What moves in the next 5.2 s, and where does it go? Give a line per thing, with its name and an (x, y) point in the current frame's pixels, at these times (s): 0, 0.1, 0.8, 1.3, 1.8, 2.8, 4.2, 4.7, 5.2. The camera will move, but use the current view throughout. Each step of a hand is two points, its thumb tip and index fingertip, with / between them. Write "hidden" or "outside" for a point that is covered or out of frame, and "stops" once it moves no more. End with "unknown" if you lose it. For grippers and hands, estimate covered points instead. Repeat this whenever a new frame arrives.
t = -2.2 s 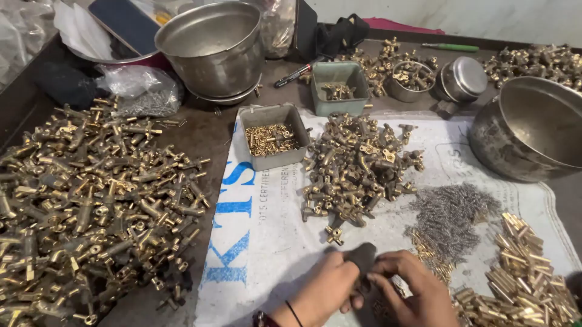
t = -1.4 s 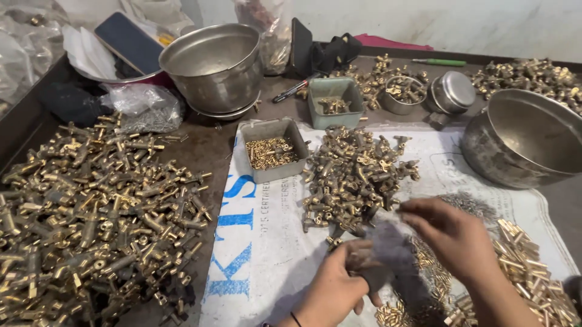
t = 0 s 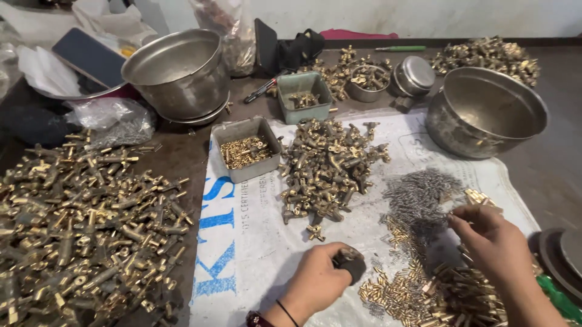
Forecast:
handful of brass valve bodies: (346, 256) (349, 255) (356, 261) (353, 260) (343, 267) (342, 273) (340, 256) (344, 258) (344, 251)
left hand: (351, 270)/(357, 263) (360, 267)/(362, 263) (360, 276)/(367, 266) (350, 279)/(366, 260) (349, 250)/(358, 264) (346, 242)/(354, 260) (346, 268)/(359, 259) (352, 267)/(359, 258) (353, 259)/(355, 250)
right hand: (450, 222)/(450, 214) (404, 230)/(396, 226) (380, 266)/(375, 257) (376, 244)/(370, 237) (394, 250)/(392, 238) (357, 267)/(362, 258) (387, 253)/(380, 239) (396, 229)/(387, 217) (379, 229)/(377, 214)

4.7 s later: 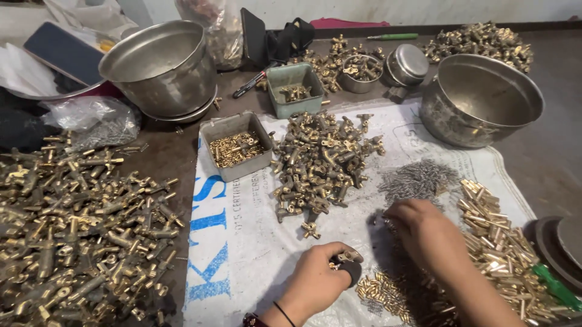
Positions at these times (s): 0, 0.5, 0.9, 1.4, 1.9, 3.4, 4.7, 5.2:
handful of brass valve bodies: (342, 260) (342, 252) (344, 251) (350, 257) (348, 257) (356, 262) (329, 264) (330, 268)
left hand: (351, 270)/(357, 260) (352, 261)/(353, 251) (353, 263)/(356, 248) (357, 270)/(366, 256) (351, 271)/(356, 251) (361, 278)/(367, 265) (336, 228)/(346, 255) (332, 235)/(343, 248)
right hand: (396, 228)/(386, 215) (377, 227)/(375, 212) (367, 255)/(358, 246) (380, 258)/(374, 250) (395, 238)/(390, 229) (384, 246)/(378, 237) (374, 221)/(377, 213) (347, 260)/(346, 248)

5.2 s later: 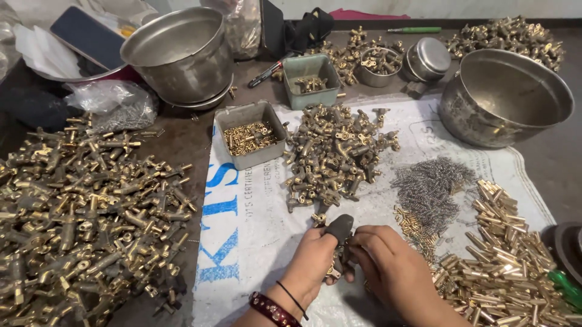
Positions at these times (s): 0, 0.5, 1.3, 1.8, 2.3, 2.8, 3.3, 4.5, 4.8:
handful of brass valve bodies: (339, 261) (341, 260) (351, 279) (350, 269) (344, 261) (343, 255) (347, 268) (350, 237) (354, 239)
left hand: (342, 229)/(353, 242) (344, 228)/(350, 246) (367, 246)/(379, 256) (360, 244)/(368, 262) (353, 230)/(363, 253) (345, 220)/(361, 244) (355, 237)/(366, 251) (355, 250)/(366, 230) (366, 250)/(357, 242)
right hand: (356, 254)/(356, 242) (358, 256)/(364, 246) (377, 258)/(366, 255) (411, 236)/(405, 222) (395, 214)/(397, 211) (389, 236)/(387, 226) (368, 257)/(372, 248) (371, 265)/(375, 250) (375, 265)/(376, 243)

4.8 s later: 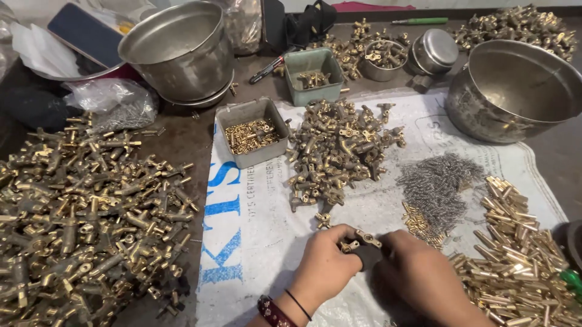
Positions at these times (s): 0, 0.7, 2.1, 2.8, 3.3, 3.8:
handful of brass valve bodies: (359, 242) (359, 259) (365, 258) (356, 285) (350, 276) (350, 261)
left hand: (371, 253)/(362, 244) (373, 271)/(378, 257) (367, 276)/(382, 255) (376, 262)/(383, 274) (363, 243)/(373, 258) (353, 229)/(365, 247)
right hand: (380, 267)/(381, 244) (384, 260)/(385, 248) (396, 249)/(391, 244) (386, 270)/(382, 258) (409, 212)/(407, 200) (395, 232)/(389, 222)

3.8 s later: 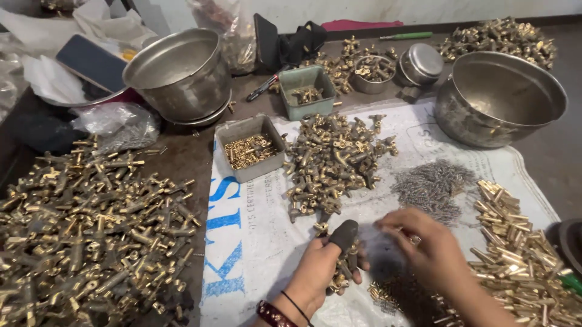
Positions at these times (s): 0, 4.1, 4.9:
left hand: (346, 235)/(359, 252) (302, 229)/(296, 192) (325, 269)/(327, 251)

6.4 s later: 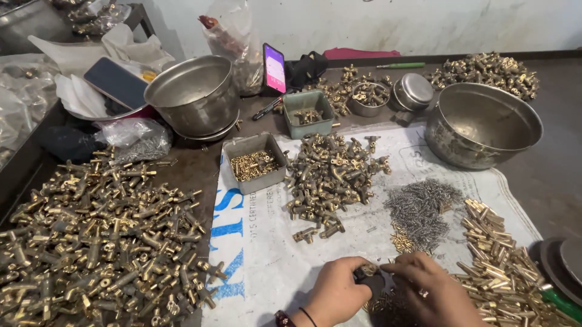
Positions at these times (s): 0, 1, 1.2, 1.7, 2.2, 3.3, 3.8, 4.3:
brass valve body: (366, 270) (345, 245) (349, 253) (364, 265) (348, 250) (377, 282) (361, 278) (355, 273)
left hand: (368, 285)/(373, 271) (354, 257)/(359, 242) (353, 263)/(359, 247) (367, 283)/(385, 265) (358, 265)/(368, 251) (377, 301)/(384, 292) (368, 258)/(376, 286) (360, 250)/(368, 278)
right hand: (401, 289)/(386, 265) (468, 273)/(474, 261) (470, 267)/(469, 258) (407, 260)/(401, 246) (412, 256)/(412, 248) (394, 275)/(387, 264) (409, 261)/(405, 248) (388, 273)/(385, 261)

